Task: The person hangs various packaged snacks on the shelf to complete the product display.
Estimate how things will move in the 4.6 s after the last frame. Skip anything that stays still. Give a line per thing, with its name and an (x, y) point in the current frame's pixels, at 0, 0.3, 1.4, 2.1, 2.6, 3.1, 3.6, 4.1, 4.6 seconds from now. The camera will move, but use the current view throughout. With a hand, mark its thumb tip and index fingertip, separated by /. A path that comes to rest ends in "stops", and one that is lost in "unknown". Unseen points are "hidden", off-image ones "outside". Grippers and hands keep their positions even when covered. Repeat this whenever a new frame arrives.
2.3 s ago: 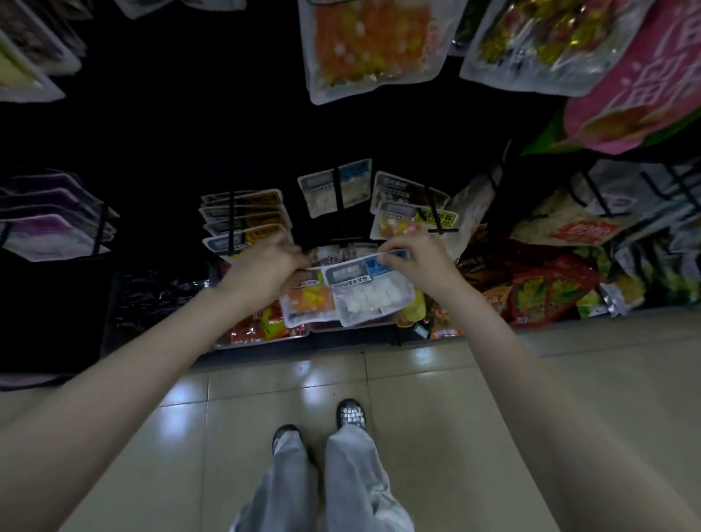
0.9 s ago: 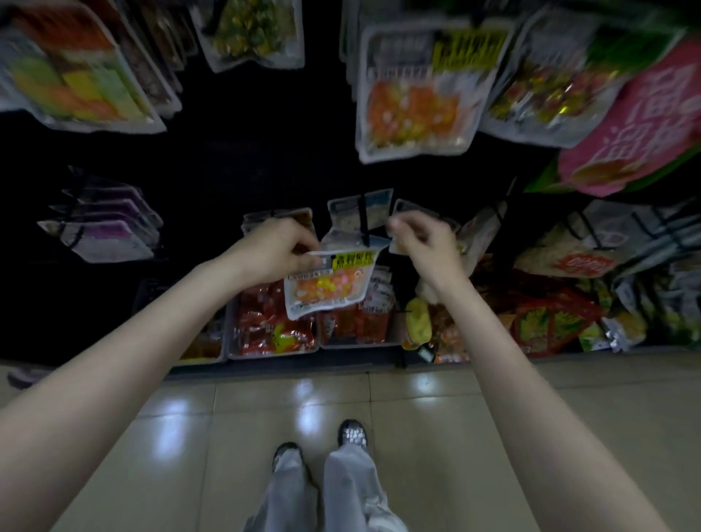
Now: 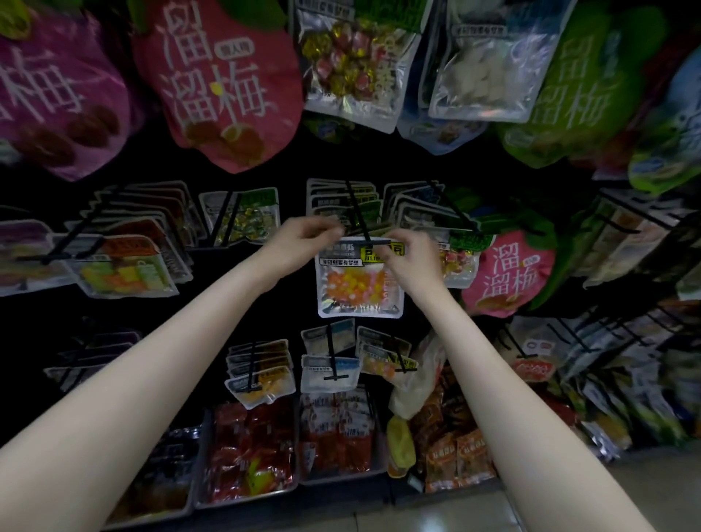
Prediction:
yellow-label jelly bean packet: (359, 279) (356, 278) (377, 305) (354, 272) (344, 254) (344, 254) (344, 254) (344, 254) (352, 252)
packet of green and gold wrapped snacks: hidden hidden (310, 272) (279, 286) (251, 304) (224, 286) (238, 242) (240, 232) (240, 232)
left hand: (341, 230)/(345, 225) (344, 246)/(351, 236) (310, 242)/(311, 247) (269, 247)/(270, 245) (208, 269)/(212, 269) (184, 246)/(191, 247) (187, 279)/(184, 256) (277, 270)/(275, 242) (338, 273)/(314, 225)
right hand: (374, 242)/(379, 230) (371, 247)/(374, 209) (386, 266)/(386, 260) (376, 245)/(377, 224) (307, 294)/(316, 261) (238, 272)/(232, 238) (259, 247)/(262, 216) (337, 290)/(335, 265) (366, 279)/(380, 243)

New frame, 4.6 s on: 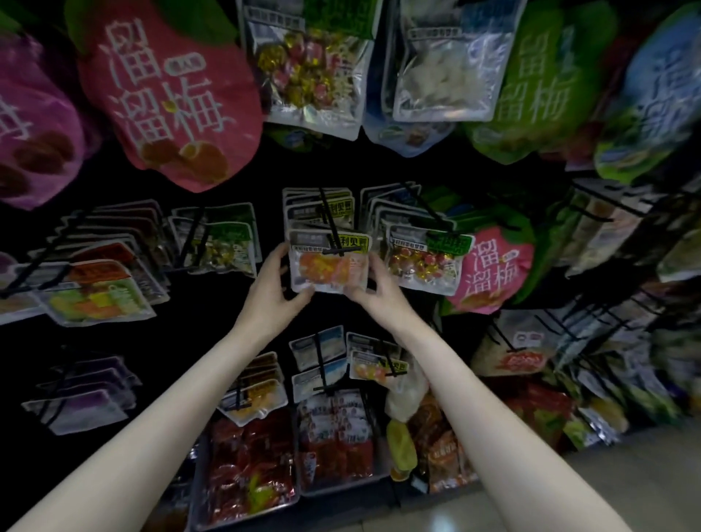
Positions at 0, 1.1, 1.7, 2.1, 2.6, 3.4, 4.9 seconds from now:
yellow-label jelly bean packet: (329, 261) (343, 254) (328, 250) stops
packet of red and gold wrapped beef cubes: (425, 259) (426, 257) (421, 271) (409, 337) (314, 331) (218, 308) (215, 261)
left hand: (316, 283)/(289, 236) (350, 289)/(345, 248) (364, 308)/(367, 264) (355, 295)/(363, 285) (293, 290)/(297, 289) (180, 278)/(183, 280) (363, 296)/(361, 270)
right hand: (344, 287)/(358, 249) (447, 271)/(435, 256) (461, 256)/(462, 263) (422, 307)/(420, 304) (333, 304)/(339, 277) (248, 293)/(225, 270) (434, 233)/(428, 218)

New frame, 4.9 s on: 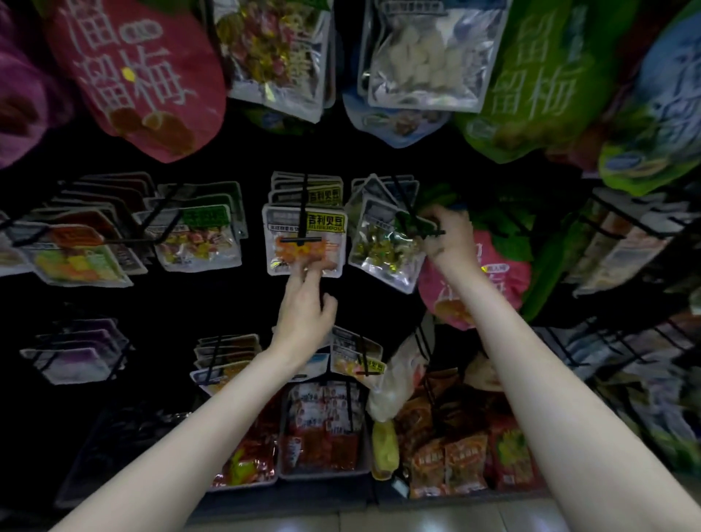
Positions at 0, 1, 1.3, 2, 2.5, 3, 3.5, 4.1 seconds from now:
packet of green and gold wrapped snacks: (389, 243) (314, 302) (256, 277) (174, 274) (185, 275) (189, 247) stops
yellow-label jelly bean packet: hidden hidden (214, 332) (79, 357) (50, 366) (173, 316) (300, 290) (309, 274)
left hand: (329, 289)/(331, 263) (269, 297)/(278, 294) (173, 294)/(177, 300) (69, 319)/(72, 336) (36, 323)/(28, 342) (144, 285)/(155, 291) (250, 257)/(263, 228) (292, 284)/(298, 248)
right hand: (419, 232)/(416, 215) (355, 277)/(350, 268) (300, 265)/(293, 255) (211, 246)/(178, 223) (214, 265)/(182, 232) (200, 305)/(195, 276) (324, 262)/(320, 241) (328, 251)/(316, 223)

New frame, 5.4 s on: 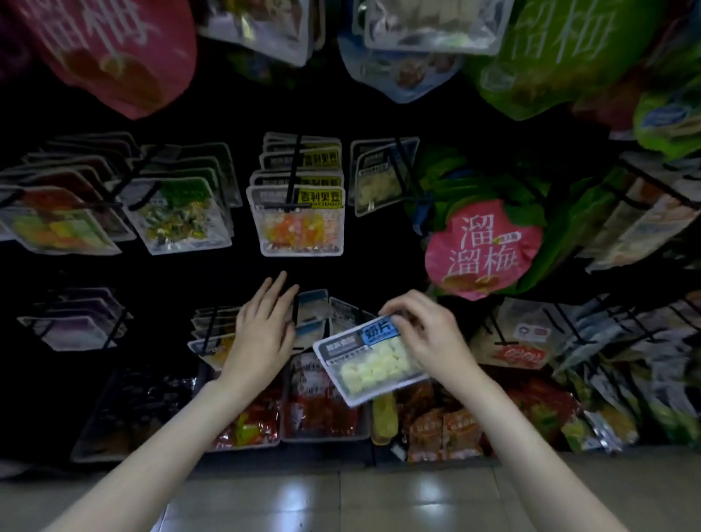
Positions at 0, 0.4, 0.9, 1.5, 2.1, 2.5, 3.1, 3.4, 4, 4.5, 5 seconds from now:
blue-label milk tablet packet: (370, 360) (311, 379) (319, 349) (407, 240) (417, 236) (413, 208) (384, 218) stops
pink plum-shaped snack pouch: (483, 245) (483, 245) (483, 245) (483, 245) (483, 245) (471, 246) (490, 279) (526, 227) (329, 99) (228, 125) outside
left hand: (294, 318)/(295, 285) (249, 366)/(255, 328) (303, 344)/(294, 298) (377, 237)/(381, 183) (399, 254)/(412, 210) (397, 265)/(405, 230) (462, 284)/(463, 242) (522, 252)/(521, 164) (294, 110)/outside (91, 95)/outside outside
right hand: (390, 312)/(378, 312) (329, 342)/(321, 341) (343, 332)/(348, 304) (432, 242)/(430, 202) (430, 234)/(433, 196) (509, 234)/(496, 209) (546, 265)/(542, 249) (627, 194)/(662, 178) (382, 31)/outside (217, 109)/outside outside

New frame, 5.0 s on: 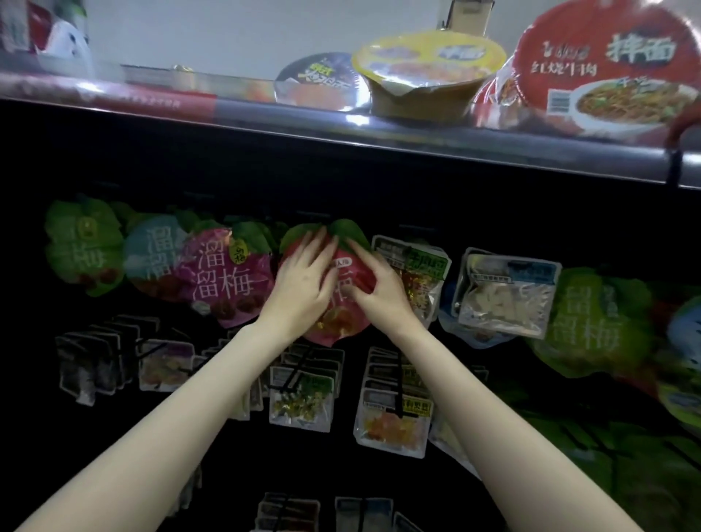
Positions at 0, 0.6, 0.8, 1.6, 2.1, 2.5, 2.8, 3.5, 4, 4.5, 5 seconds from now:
packet of red and gold wrapped beef cubes: (414, 280) (414, 280) (414, 280) (414, 280) (407, 288) (415, 307) (417, 323) (378, 448) (247, 509) (226, 441) (234, 439)
orange-label colorful square candy packet: hidden hidden hidden hidden hidden (359, 308) (375, 348) (291, 523) (206, 464) (208, 404) (215, 408)
left hand: (339, 265)/(334, 231) (324, 262)/(317, 232) (322, 263)/(313, 234) (331, 272)/(328, 244) (343, 326)/(353, 290) (351, 289)/(363, 286) (362, 338)/(366, 326) (288, 491)/(288, 472) (202, 421)/(202, 421) (197, 375)/(209, 360) (203, 375)/(211, 365)
right hand: (342, 284)/(345, 238) (328, 289)/(336, 238) (328, 286)/(336, 239) (355, 287)/(352, 261) (432, 276)/(433, 279) (454, 289)/(454, 285) (445, 327)/(440, 325) (401, 440)/(381, 427) (240, 438)/(245, 460) (230, 386)/(231, 403) (242, 386)/(236, 404)

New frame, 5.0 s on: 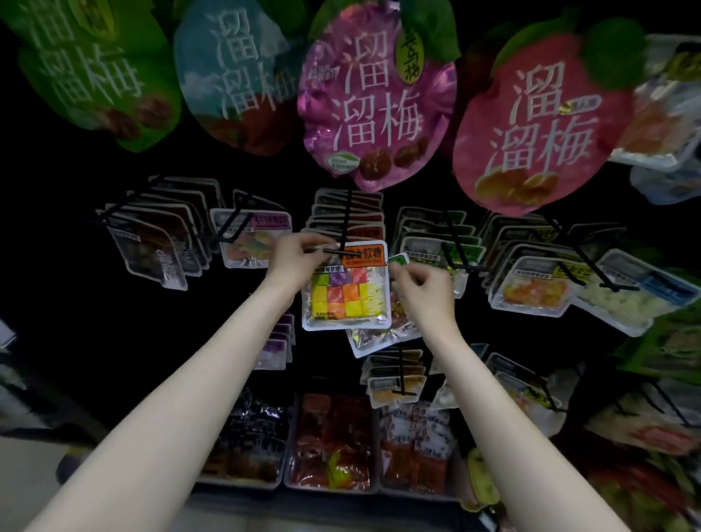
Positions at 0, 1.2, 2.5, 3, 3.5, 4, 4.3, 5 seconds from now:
packet of red and gold wrapped beef cubes: (389, 318) (451, 303) (433, 273) stops
orange-label colorful square candy packet: (346, 285) (339, 270) stops
blue-label white cube candy packet: outside outside outside outside outside outside outside (542, 452)
left hand: (326, 250)/(336, 239) (426, 308)/(443, 279) (512, 332)/(541, 306) (600, 341)/(609, 302) outside (643, 287)/(645, 240) (681, 256)/(684, 213) (525, 407)/(538, 403)
right hand: (392, 262)/(386, 283) (474, 288)/(463, 264) (647, 329)/(660, 310) (679, 310)/(666, 288) outside outside outside (564, 430)/(544, 397)

